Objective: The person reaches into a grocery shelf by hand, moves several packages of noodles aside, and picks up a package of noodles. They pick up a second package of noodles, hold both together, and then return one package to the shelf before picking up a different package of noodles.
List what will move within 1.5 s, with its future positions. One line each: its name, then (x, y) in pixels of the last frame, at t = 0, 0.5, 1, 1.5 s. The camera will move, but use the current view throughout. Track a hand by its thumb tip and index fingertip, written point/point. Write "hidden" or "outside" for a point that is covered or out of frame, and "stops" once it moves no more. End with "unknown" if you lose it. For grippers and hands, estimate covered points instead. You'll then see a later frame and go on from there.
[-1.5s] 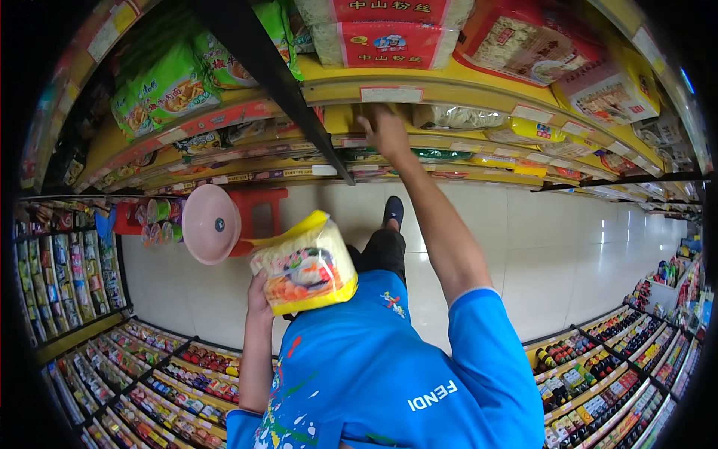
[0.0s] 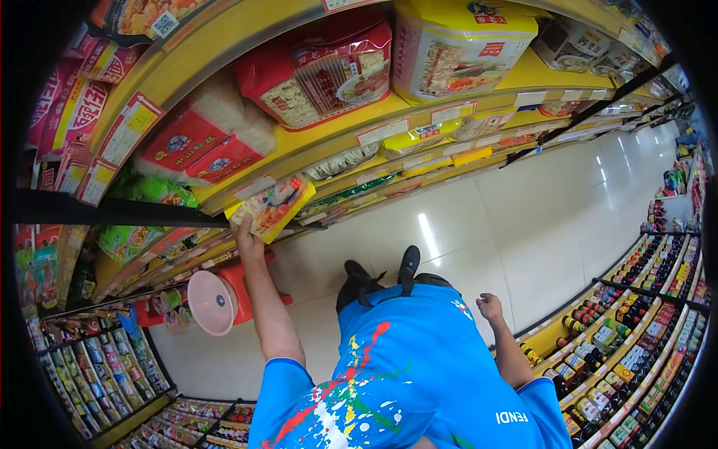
yellow noodle package: (273, 205) (269, 197) (274, 191) (264, 185)
left hand: (250, 215)/(240, 203) (258, 194)/(246, 183) (257, 183)/(244, 180) (233, 184)/(229, 182)
right hand: (476, 301)/(481, 295) (456, 305)/(461, 300) (445, 304)/(450, 302) (441, 306)/(445, 305)

